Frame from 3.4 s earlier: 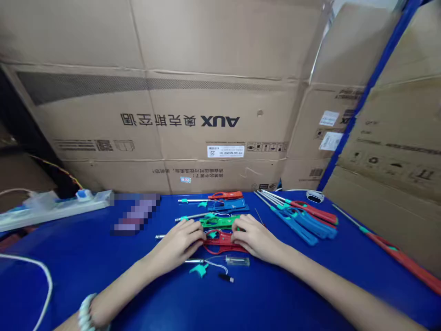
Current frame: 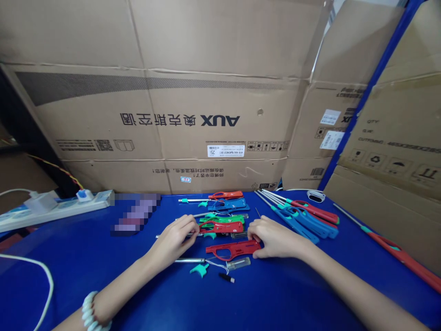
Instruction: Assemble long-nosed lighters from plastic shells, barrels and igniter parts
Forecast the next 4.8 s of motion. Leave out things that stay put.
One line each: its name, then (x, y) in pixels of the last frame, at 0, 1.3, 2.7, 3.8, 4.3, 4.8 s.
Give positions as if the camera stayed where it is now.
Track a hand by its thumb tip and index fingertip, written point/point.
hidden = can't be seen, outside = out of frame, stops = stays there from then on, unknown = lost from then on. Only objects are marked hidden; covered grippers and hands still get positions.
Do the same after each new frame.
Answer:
red lighter shell half (receives parts): (234, 248) (239, 248) (233, 254) (225, 256) stops
red lighter shell half (cover): (225, 228) (221, 241) (227, 242) stops
clear plastic fuel tank: (239, 263) (239, 263) (239, 263) (243, 275) (247, 272) (243, 271)
left hand: (195, 230)/(196, 238) (202, 245)/(202, 252) (203, 273)/(204, 280) (197, 265)/(199, 271) (198, 260)/(200, 264) (200, 261)/(201, 265)
right hand: (256, 257)/(255, 246) (264, 254)/(267, 244) (250, 267)/(257, 254) (254, 279)/(251, 276) (259, 276)/(256, 272) (246, 278)/(248, 275)

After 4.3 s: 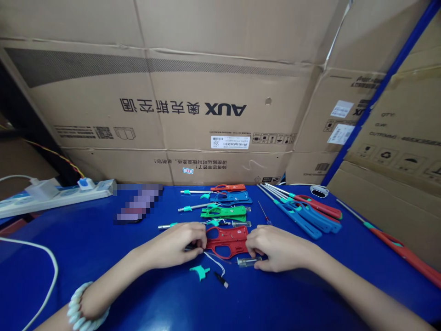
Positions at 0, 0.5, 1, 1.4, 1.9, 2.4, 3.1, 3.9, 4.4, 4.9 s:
metal barrel with wired igniter: (200, 249) (202, 250) (202, 252) (198, 252) (200, 255) (202, 258) (197, 251) (206, 238) stops
left hand: (199, 249)/(202, 254) (201, 250)/(203, 254) (201, 278)/(200, 258) (194, 257)/(194, 252) (200, 281)/(199, 263) (198, 284)/(203, 271) (195, 252)/(194, 254) (205, 239)/(205, 242) (206, 240)/(205, 242) (204, 236)/(205, 238)
right hand: (260, 266)/(256, 262) (247, 267)/(248, 265) (236, 269)/(238, 270) (226, 295)/(230, 277) (226, 291)/(230, 282) (226, 286)/(230, 281) (232, 266)/(235, 269) (238, 239)/(240, 244) stops

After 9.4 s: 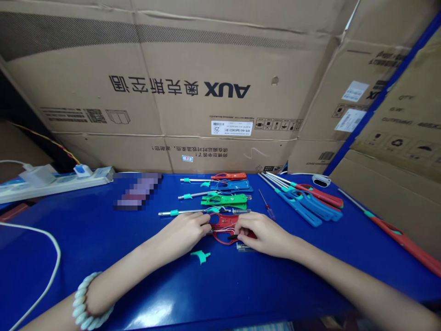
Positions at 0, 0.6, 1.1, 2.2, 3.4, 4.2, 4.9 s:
metal barrel with wired igniter: (211, 232) (208, 231) (208, 231) (209, 231) (171, 232) (171, 229) (210, 231)
left hand: (207, 231)/(203, 236) (204, 229)/(204, 235) (205, 228)/(205, 234) (209, 227)/(212, 229) (226, 227)/(230, 232) (225, 225)/(226, 231) (216, 216)/(220, 223)
right hand: (240, 235)/(238, 238) (242, 226)/(242, 230) (236, 226)/(235, 228) (237, 225)/(237, 228) (240, 240)/(240, 238) (236, 240)/(239, 240) (239, 237)/(240, 238)

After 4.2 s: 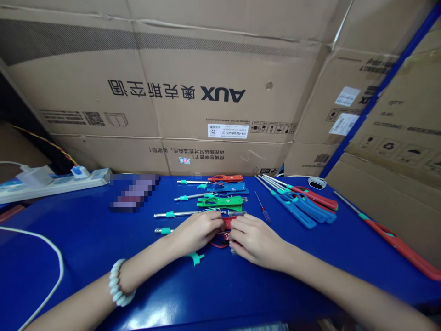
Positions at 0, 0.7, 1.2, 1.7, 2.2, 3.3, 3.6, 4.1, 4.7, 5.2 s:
metal barrel with wired igniter: (165, 231) (204, 232) (213, 233) (212, 233) hidden hidden hidden hidden (154, 236) (160, 235)
teal plastic trigger: (196, 258) (196, 258) (194, 258) (198, 255) (218, 232) (220, 233) (219, 234) (219, 232) (221, 232) (222, 231)
left hand: (220, 227)/(221, 233) (210, 218)/(215, 225) (203, 255)/(207, 246) (192, 259)/(196, 252) (213, 233)/(212, 232) (216, 229)/(220, 233) (214, 228)/(218, 234) (211, 227)/(216, 232) stops
right hand: (230, 242)/(233, 242) (233, 239)/(234, 239) (235, 237)/(236, 238) (235, 238)/(237, 239) (234, 236)/(236, 239) (235, 235)/(236, 238) (236, 234)/(236, 237) (235, 233)/(235, 236) stops

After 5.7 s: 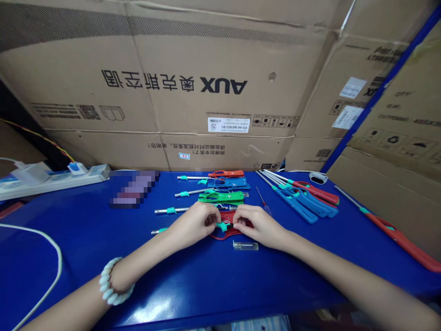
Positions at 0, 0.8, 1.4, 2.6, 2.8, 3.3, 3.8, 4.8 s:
metal barrel with wired igniter: (161, 231) (162, 231) (161, 230) (153, 236) (153, 237) (161, 229) (154, 235) (156, 234)
left hand: (213, 225)/(220, 228) (223, 230)/(224, 228) (225, 227)/(222, 227) (223, 222)/(224, 222) (222, 221)/(224, 221) (219, 215)/(223, 217) (218, 222)/(223, 225) (216, 223)/(223, 229)
right hand: (235, 225)/(237, 229) (234, 225)/(237, 228) (235, 222)/(237, 227) (235, 218)/(235, 224) (234, 218)/(234, 223) (235, 216)/(235, 221) (236, 223)/(236, 227) (237, 227)/(236, 230)

